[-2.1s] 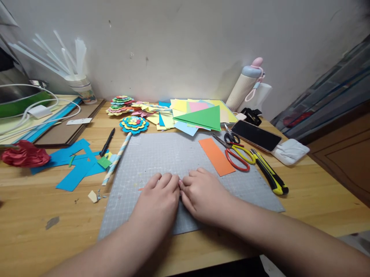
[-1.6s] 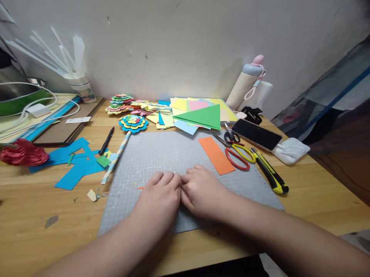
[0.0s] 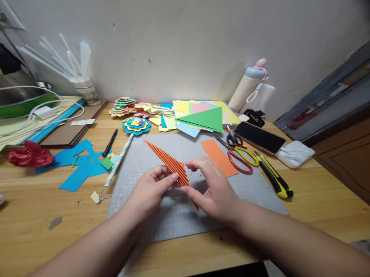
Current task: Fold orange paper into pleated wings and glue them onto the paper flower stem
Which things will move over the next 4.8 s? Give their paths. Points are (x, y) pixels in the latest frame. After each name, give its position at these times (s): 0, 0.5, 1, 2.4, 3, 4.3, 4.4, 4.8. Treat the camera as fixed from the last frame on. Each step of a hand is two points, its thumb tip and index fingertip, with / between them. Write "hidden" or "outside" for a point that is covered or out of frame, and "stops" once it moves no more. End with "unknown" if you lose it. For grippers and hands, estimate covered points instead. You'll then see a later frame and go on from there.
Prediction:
pleated orange paper: (175, 168) (179, 172) (184, 183) (178, 187) (179, 186) (179, 183) stops
left hand: (182, 174)/(181, 174) (193, 202)/(194, 203) (174, 185)/(175, 188) (175, 187)/(175, 192) stops
right hand: (185, 188)/(186, 168) (190, 178)/(183, 171) (183, 188)/(181, 181) (182, 189)/(183, 188) (182, 188)/(183, 187) (181, 182)/(184, 184) (181, 182)/(183, 184) (181, 187)/(184, 193)

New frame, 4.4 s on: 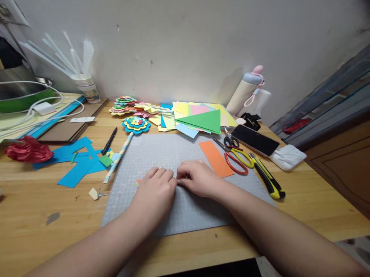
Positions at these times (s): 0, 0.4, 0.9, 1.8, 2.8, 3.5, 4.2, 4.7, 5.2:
pleated orange paper: (176, 182) (177, 182) (176, 183) (181, 165) (176, 175) (182, 178) (179, 179) (183, 178) (182, 178)
left hand: (171, 185)/(172, 189) (171, 185)/(172, 190) (168, 182)/(172, 187) (162, 170)/(158, 167) (183, 175)/(177, 177) (184, 176)/(183, 177) (183, 176)/(177, 181) (185, 178)/(182, 182) (187, 180)/(183, 181)
right hand: (179, 181)/(181, 183) (179, 185)/(182, 191) (180, 186)/(180, 190) (185, 170)/(186, 169) (179, 178)/(178, 181) (183, 177)/(183, 181) (181, 179)/(181, 185) (182, 177)/(183, 185) (182, 176)/(184, 183)

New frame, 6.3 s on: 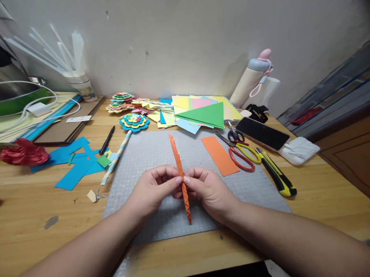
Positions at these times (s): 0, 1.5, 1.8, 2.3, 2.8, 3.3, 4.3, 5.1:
pleated orange paper: (182, 178) (180, 180) (180, 181) (178, 183) (174, 185) (178, 183) (187, 167) (190, 162)
left hand: (186, 180)/(182, 182) (183, 174)/(178, 179) (178, 169)/(173, 181) (183, 178)/(177, 190) (184, 185)/(176, 197) (186, 179)/(174, 194) (182, 176)/(176, 172) (174, 172)/(178, 165)
right hand: (182, 178)/(186, 183) (179, 187)/(181, 183) (179, 187)/(181, 184) (177, 190)/(179, 188) (177, 194)/(180, 191) (179, 182)/(180, 189) (187, 170)/(183, 168) (187, 167)/(184, 160)

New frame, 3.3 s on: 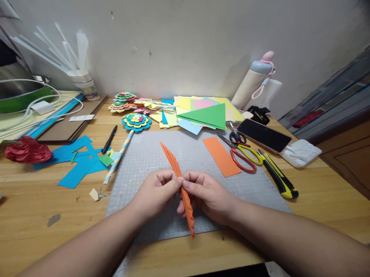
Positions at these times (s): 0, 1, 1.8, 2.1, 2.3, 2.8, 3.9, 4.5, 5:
pleated orange paper: (181, 183) (190, 167) (193, 162) (188, 165) (185, 167) (189, 172) (187, 178) (183, 172) (187, 171)
left hand: (189, 179)/(177, 194) (185, 176)/(179, 172) (177, 172)/(181, 165) (182, 172)/(183, 173) (183, 173)/(183, 165) (186, 182)/(189, 167) (187, 186)/(186, 170) (185, 175)/(179, 171) (190, 183)/(183, 176)
right hand: (182, 182)/(183, 189) (190, 170)/(186, 168) (191, 167)/(187, 160) (190, 169)/(184, 162) (190, 167)/(184, 161) (199, 162)/(194, 159) (194, 162)/(189, 169) (188, 167)/(184, 169) (186, 170)/(185, 173)

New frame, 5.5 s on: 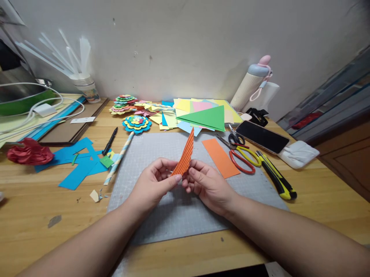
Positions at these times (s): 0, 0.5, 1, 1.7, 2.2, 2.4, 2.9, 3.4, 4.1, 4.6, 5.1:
pleated orange paper: (183, 165) (187, 166) (190, 167) (192, 167) (191, 167) (191, 169) (192, 170) (191, 171) (191, 173) (192, 170) (196, 192)
left hand: (185, 176)/(179, 167) (187, 180)/(182, 169) (188, 182)/(183, 173) (185, 180)/(183, 176) (183, 179)/(183, 177) (184, 183)/(183, 177) (182, 182)/(184, 182) (183, 186)/(183, 181) (184, 186)/(187, 187) (184, 187)/(186, 187) (179, 180)/(184, 178)
right hand: (189, 169)/(184, 168) (188, 172)/(184, 167) (189, 171)/(185, 168) (187, 176)/(183, 170) (190, 173)/(184, 169) (191, 172)/(188, 171) (190, 176)/(187, 176) (191, 174)/(188, 174) (190, 175)/(187, 178) (190, 175)/(185, 179) (184, 190)/(183, 186)

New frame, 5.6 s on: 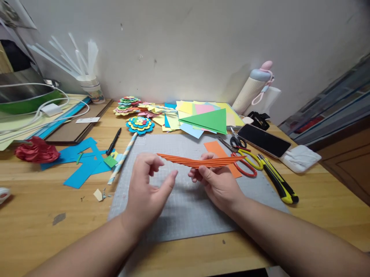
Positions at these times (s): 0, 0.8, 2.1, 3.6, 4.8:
pleated orange paper: (198, 162) (184, 187) (184, 175) (183, 179) (183, 179)
left hand: (173, 171)/(165, 167) (184, 191)/(188, 183) (185, 173)/(181, 176) stops
right hand: (200, 166)/(201, 162) (194, 174)/(187, 178) (188, 173)/(187, 173) (185, 176)/(183, 176) (184, 176)/(181, 176)

